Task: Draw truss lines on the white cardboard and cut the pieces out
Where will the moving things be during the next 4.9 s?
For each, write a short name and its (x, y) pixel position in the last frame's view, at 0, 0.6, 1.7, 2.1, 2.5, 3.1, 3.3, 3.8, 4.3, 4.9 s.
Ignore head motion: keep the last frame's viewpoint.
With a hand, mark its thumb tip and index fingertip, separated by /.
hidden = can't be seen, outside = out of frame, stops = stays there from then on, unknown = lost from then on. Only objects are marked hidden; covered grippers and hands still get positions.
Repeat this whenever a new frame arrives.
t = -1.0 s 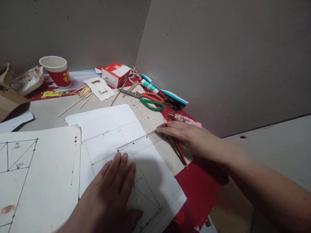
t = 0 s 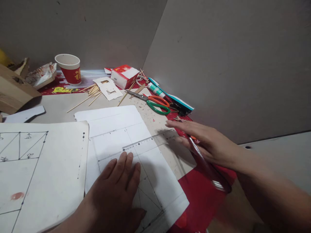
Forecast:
red and black pencil: (200, 155) (146, 122) (145, 125) (145, 127) (145, 127) (144, 126) (145, 128) (149, 138) (150, 121) (181, 155)
right hand: (178, 139)/(164, 127) (120, 140)/(129, 144) (121, 141)/(131, 145) (122, 144)/(130, 148) (122, 144)/(131, 149) (121, 143)/(130, 147) (122, 144)/(131, 149) (122, 149)/(133, 153) (124, 134)/(131, 140) (166, 149)/(158, 140)

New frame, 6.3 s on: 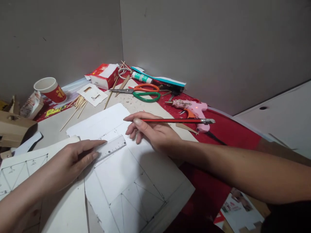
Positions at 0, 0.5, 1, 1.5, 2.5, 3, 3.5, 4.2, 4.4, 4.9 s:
clear plastic ruler: (97, 157) (97, 155) (97, 155) (97, 155) (95, 159) (95, 163) (96, 163) (96, 162) stops
red and black pencil: (170, 120) (158, 143) (154, 149) (154, 146) (171, 135) (152, 143) (150, 148) stops
left hand: (101, 151)/(106, 143) (98, 160)/(106, 144) (103, 160)/(113, 146) (104, 161)/(112, 145) (102, 158)/(113, 149) (101, 157)/(113, 151) (102, 159)/(113, 150) (102, 159)/(113, 150) (101, 158)/(112, 149) (101, 157)/(111, 148)
right hand: (133, 119)/(125, 122) (127, 137)/(119, 137) (126, 138)/(119, 139) (126, 138)/(120, 139) (129, 145)/(119, 147) (124, 154)/(125, 157) (122, 156)/(123, 159) stops

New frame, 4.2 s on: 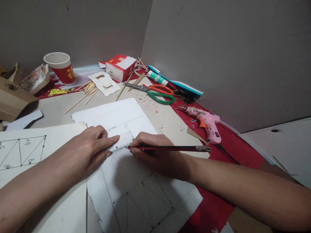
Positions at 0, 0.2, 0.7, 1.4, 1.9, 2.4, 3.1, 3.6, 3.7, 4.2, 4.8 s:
clear plastic ruler: (101, 153) (100, 151) (100, 150) (100, 150) (100, 150) (94, 149) (69, 209) (93, 207) (109, 196) (145, 136) (141, 137)
red and black pencil: (167, 148) (167, 148) (167, 148) (167, 148) (169, 147) (175, 129) (203, 135) (198, 136) (200, 142) (199, 150) (197, 160)
left hand: (109, 150)/(120, 144) (109, 149)/(119, 142) (108, 149)/(119, 141) (108, 148)/(119, 141) (107, 148)/(118, 142) (103, 148)/(102, 145) (78, 155)/(71, 167) (85, 163)/(57, 127) (92, 157)/(56, 120) (106, 118)/(69, 82) (134, 175)/(129, 179)
right hand: (133, 150)/(134, 154) (134, 150)/(133, 154) (135, 151)/(135, 155) (134, 150)/(134, 154) (135, 150)/(135, 154) (139, 134)/(140, 136) (159, 118)/(146, 117) (157, 117)/(146, 117) (158, 120)/(145, 120) (148, 143)/(139, 124) (147, 151)/(139, 122)

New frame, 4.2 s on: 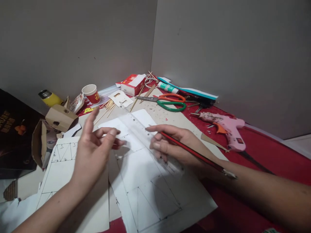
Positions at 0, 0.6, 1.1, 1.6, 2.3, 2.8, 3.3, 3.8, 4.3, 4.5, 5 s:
clear plastic ruler: (149, 140) (146, 141) (122, 176) (116, 179) (126, 178) (119, 177) (125, 176) (129, 172) (129, 169) (124, 163) (123, 164)
red and black pencil: (192, 152) (189, 160) (185, 171) (197, 144) (193, 139) (195, 133) (192, 134) (190, 135) (193, 135) stops
left hand: (120, 129)/(100, 109) (137, 164)/(137, 170) (119, 155)/(120, 165) (118, 165)/(115, 151) (127, 160)/(117, 139) (122, 158)/(110, 138) (128, 155)/(116, 138) (130, 155)/(119, 138) (129, 153)/(120, 137) (128, 148)/(122, 135) (128, 146)/(125, 136)
right hand: (150, 146)/(145, 132) (148, 150)/(146, 130) (150, 158)/(142, 144) (159, 132)/(148, 129) (154, 134)/(149, 135) (155, 132)/(152, 132) (155, 133)/(151, 133) stops

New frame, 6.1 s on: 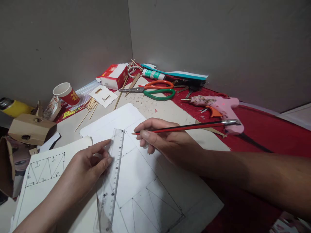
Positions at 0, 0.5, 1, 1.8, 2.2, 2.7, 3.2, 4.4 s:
clear plastic ruler: (111, 176) (111, 177) (112, 178) (121, 177) (121, 177) (121, 174) (120, 176) (121, 174)
red and black pencil: (183, 128) (184, 127) (184, 127) (186, 128) (182, 127) (178, 123) (166, 98) (157, 103)
left hand: (113, 155)/(112, 143) (117, 166)/(122, 144) (122, 163)/(122, 143) (122, 159)/(125, 141) (123, 159)/(126, 141) (120, 159)/(127, 139) (121, 160)/(127, 139) (121, 161)/(127, 139)
right hand: (139, 133)/(136, 135) (139, 131)/(135, 134) (140, 132)/(136, 135) (141, 132)/(137, 134) (141, 131)/(136, 134) (140, 127)/(137, 130) (132, 109)/(131, 115) (132, 114)/(134, 118)

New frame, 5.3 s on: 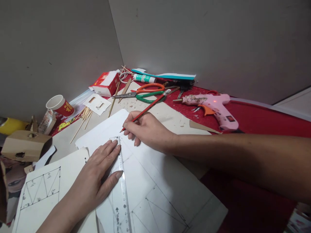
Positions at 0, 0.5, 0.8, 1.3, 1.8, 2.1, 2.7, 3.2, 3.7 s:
red and black pencil: (146, 111) (146, 110) (146, 110) (145, 110) (145, 110) (146, 109) (147, 109) (146, 109) (143, 117)

